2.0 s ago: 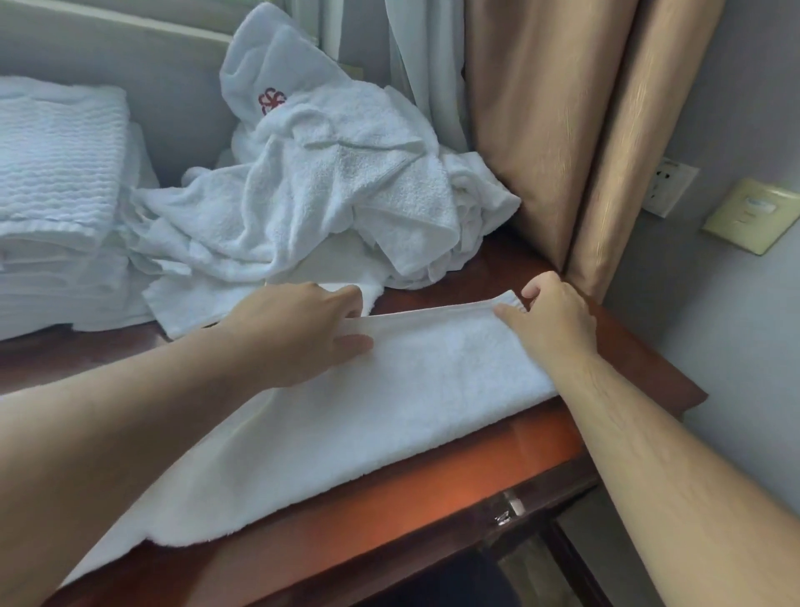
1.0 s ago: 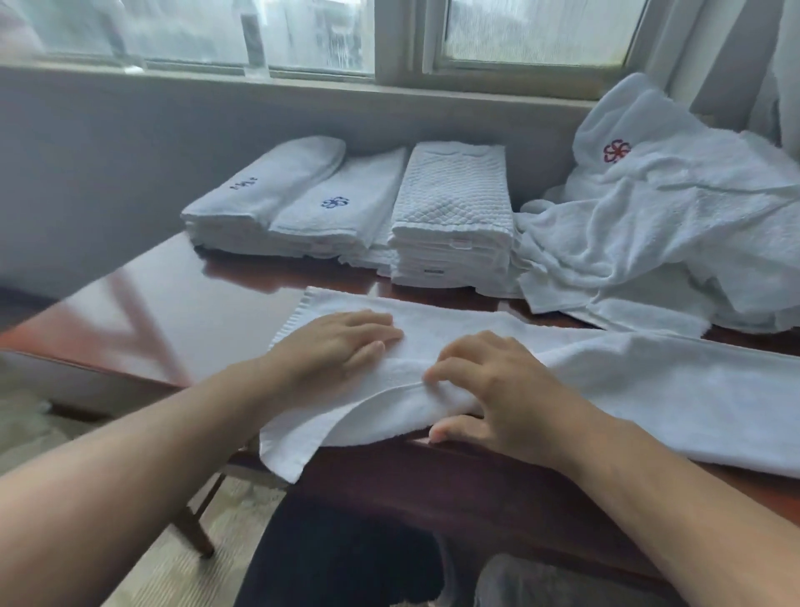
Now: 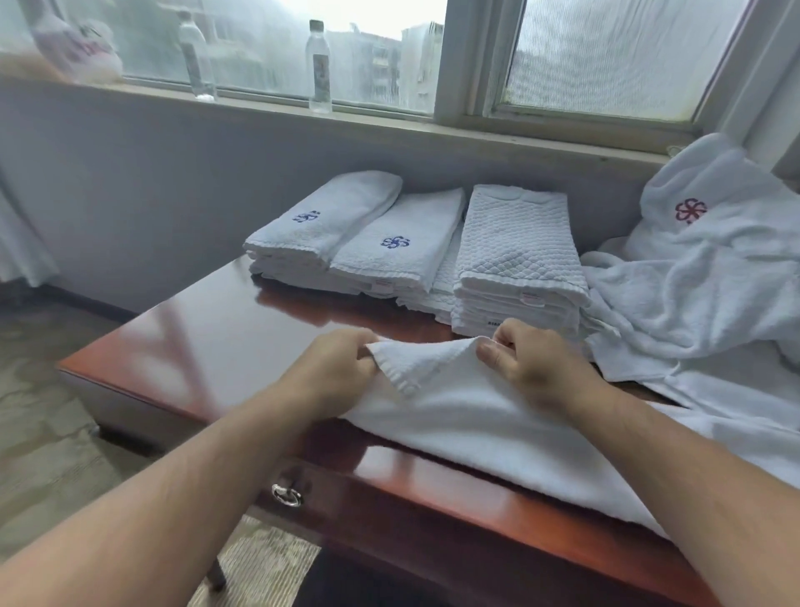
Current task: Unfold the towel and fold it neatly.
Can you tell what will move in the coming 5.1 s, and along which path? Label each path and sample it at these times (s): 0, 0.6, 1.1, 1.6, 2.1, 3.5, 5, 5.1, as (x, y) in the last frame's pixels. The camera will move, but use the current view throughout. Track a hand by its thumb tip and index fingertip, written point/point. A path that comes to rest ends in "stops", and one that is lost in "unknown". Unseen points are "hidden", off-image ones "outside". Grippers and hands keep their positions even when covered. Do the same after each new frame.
white towel with red flower logo: (550, 451) (553, 454) (595, 467) (597, 465) (645, 447) (627, 446) (748, 480) (795, 486)
left hand: (372, 353)/(386, 361) (354, 333)/(337, 366) (349, 358)/(353, 338) (447, 407)/(451, 367) (389, 366)/(381, 349) (367, 355)/(340, 368) (710, 432)/(699, 377) (760, 443)/(752, 384)
right hand: (477, 343)/(503, 355) (502, 364)/(536, 389) (570, 388)/(592, 408) (568, 382)/(585, 386) (503, 404)/(502, 370) (473, 411)/(463, 395) outside/(794, 451) outside

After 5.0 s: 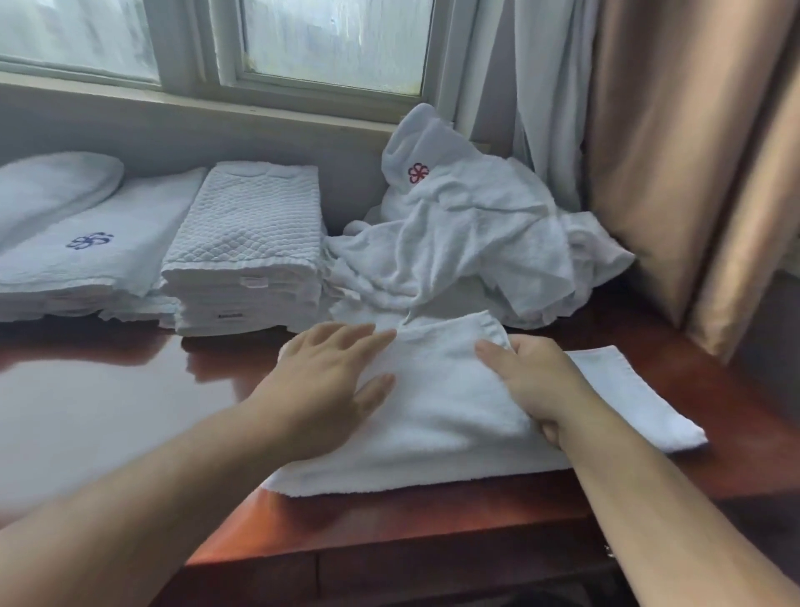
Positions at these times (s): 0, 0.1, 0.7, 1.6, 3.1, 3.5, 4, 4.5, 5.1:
white towel with red flower logo: (438, 400) (465, 395) (546, 406) (540, 419) (378, 529) (150, 503) outside (44, 142) (88, 191)
left hand: (394, 372)/(397, 322) (424, 369)/(429, 318) (525, 419)/(518, 364) (512, 423)/(513, 367) (251, 525)/(271, 464) (177, 239)/(155, 172) outside/(101, 195) (44, 229)/(94, 229) (34, 199)/(65, 222)
right hand: (476, 343)/(470, 364) (516, 328)/(508, 346) (646, 365)/(652, 392) (567, 373)/(572, 353) (319, 586)/(331, 503) (279, 292)/(309, 307) outside outside (159, 96)/(161, 100)

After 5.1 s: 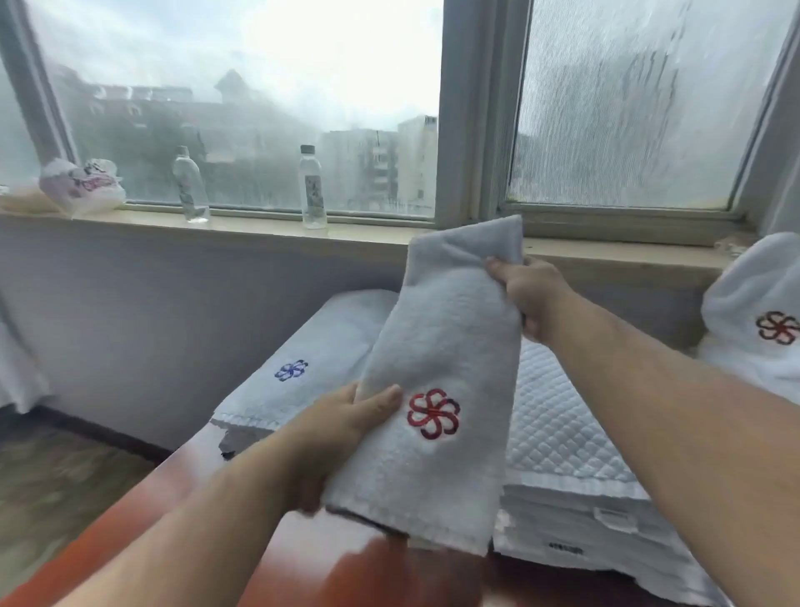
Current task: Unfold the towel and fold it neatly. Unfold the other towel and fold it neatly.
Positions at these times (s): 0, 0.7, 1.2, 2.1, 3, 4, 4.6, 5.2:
white towel with red flower logo: (444, 382) (426, 378) (432, 380) (430, 367) (461, 438) stops
second white towel with red flower logo: (769, 344) (769, 344) (769, 344) (769, 344) (769, 344) outside (788, 436) (766, 442)
left hand: (404, 393)/(412, 406) (388, 363)/(382, 385) (413, 365)/(394, 342) (454, 390)/(400, 352) outside outside outside outside
right hand: (483, 260)/(479, 261) (457, 287)/(465, 298) (464, 293)/(459, 283) (440, 324)/(448, 320) outside outside outside outside

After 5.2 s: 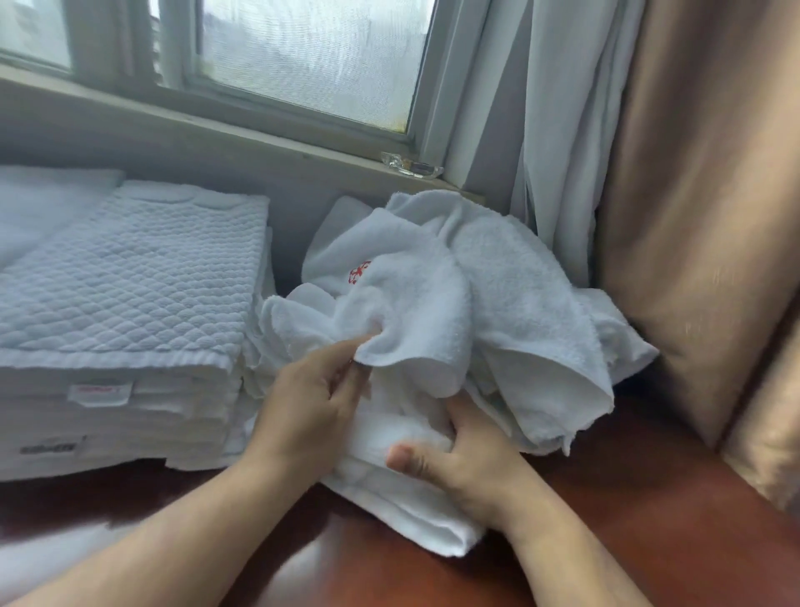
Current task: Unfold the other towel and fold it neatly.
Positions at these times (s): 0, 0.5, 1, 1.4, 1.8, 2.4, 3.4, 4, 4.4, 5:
second white towel with red flower logo: (394, 325) (358, 348) (364, 356) (361, 373) (357, 383) (371, 397) (321, 432) (295, 503) (256, 511) (214, 577)
left hand: (371, 352)/(391, 332) (297, 446)/(327, 438) (253, 485)/(285, 466) (159, 475)/(196, 520) outside/(299, 585) outside unknown
right hand: (370, 455)/(385, 379) (363, 524)/(403, 446) (402, 511)/(403, 484) (432, 535)/(495, 434) (399, 543)/(394, 549) (381, 596)/outside unknown

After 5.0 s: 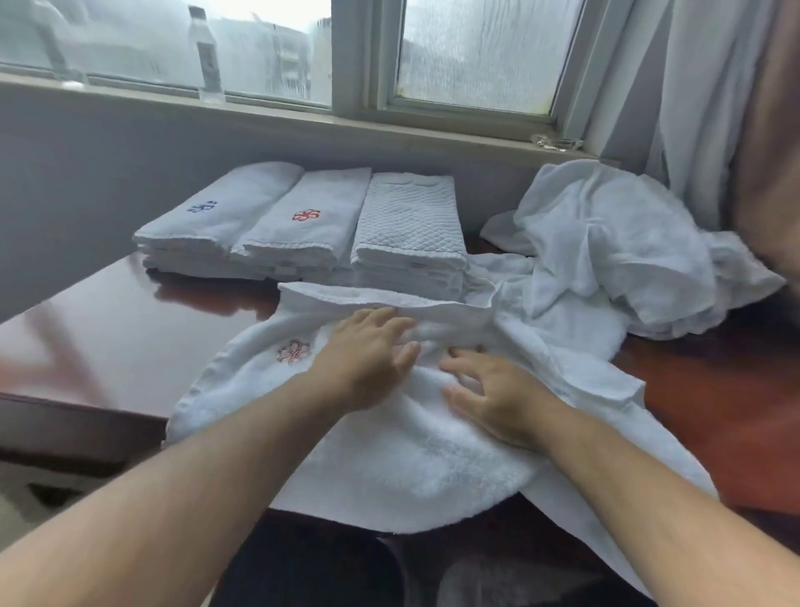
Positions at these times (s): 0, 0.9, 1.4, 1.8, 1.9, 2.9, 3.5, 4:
second white towel with red flower logo: (419, 413) (478, 406) (442, 379) (456, 386) (453, 383) (492, 392) (500, 385) (500, 384)
left hand: (417, 340)/(416, 316) (469, 362)/(471, 326) (533, 361)/(553, 346) (593, 393)/(602, 364) (589, 392)/(600, 362) (552, 323)/(554, 325) (496, 296)/(500, 272) (511, 287)/(514, 281)
right hand: (445, 383)/(439, 367) (649, 389)/(626, 360) (588, 365)/(580, 371) (666, 382)/(711, 419) (663, 387)/(685, 405) (639, 329)/(639, 348) (623, 304)/(624, 325) (646, 302)/(639, 302)

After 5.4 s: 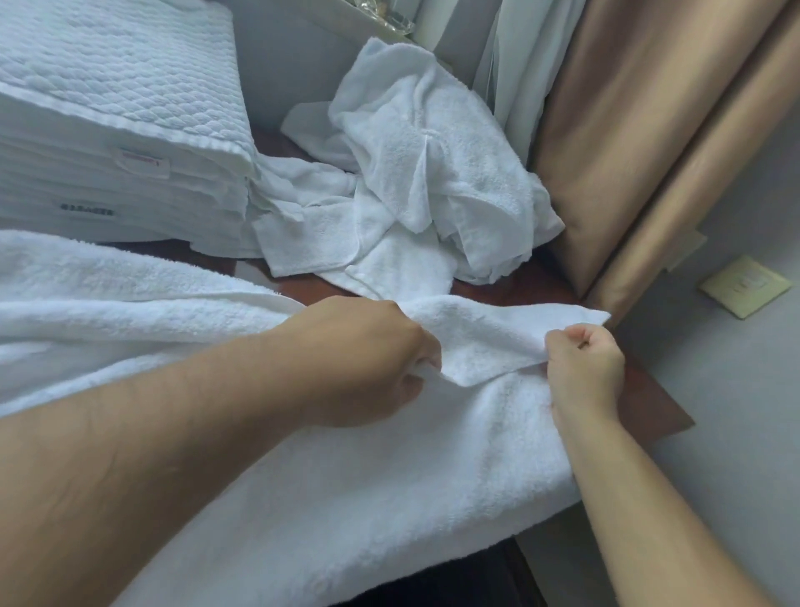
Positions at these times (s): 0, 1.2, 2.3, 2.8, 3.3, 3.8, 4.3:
second white towel with red flower logo: (288, 451) (334, 412) (334, 443) (330, 448) (340, 435) (304, 429) (306, 400)
left hand: (423, 367)/(440, 357) (427, 305)/(433, 293) (451, 399)/(411, 380) (459, 408)/(422, 385) (457, 389)/(433, 371) (456, 371)/(444, 330) outside
right hand: (552, 338)/(554, 336) (538, 304)/(525, 288) (574, 355)/(566, 337) (501, 314)/(524, 309) (489, 316)/(523, 308) (517, 303)/(514, 316) outside/(38, 516)

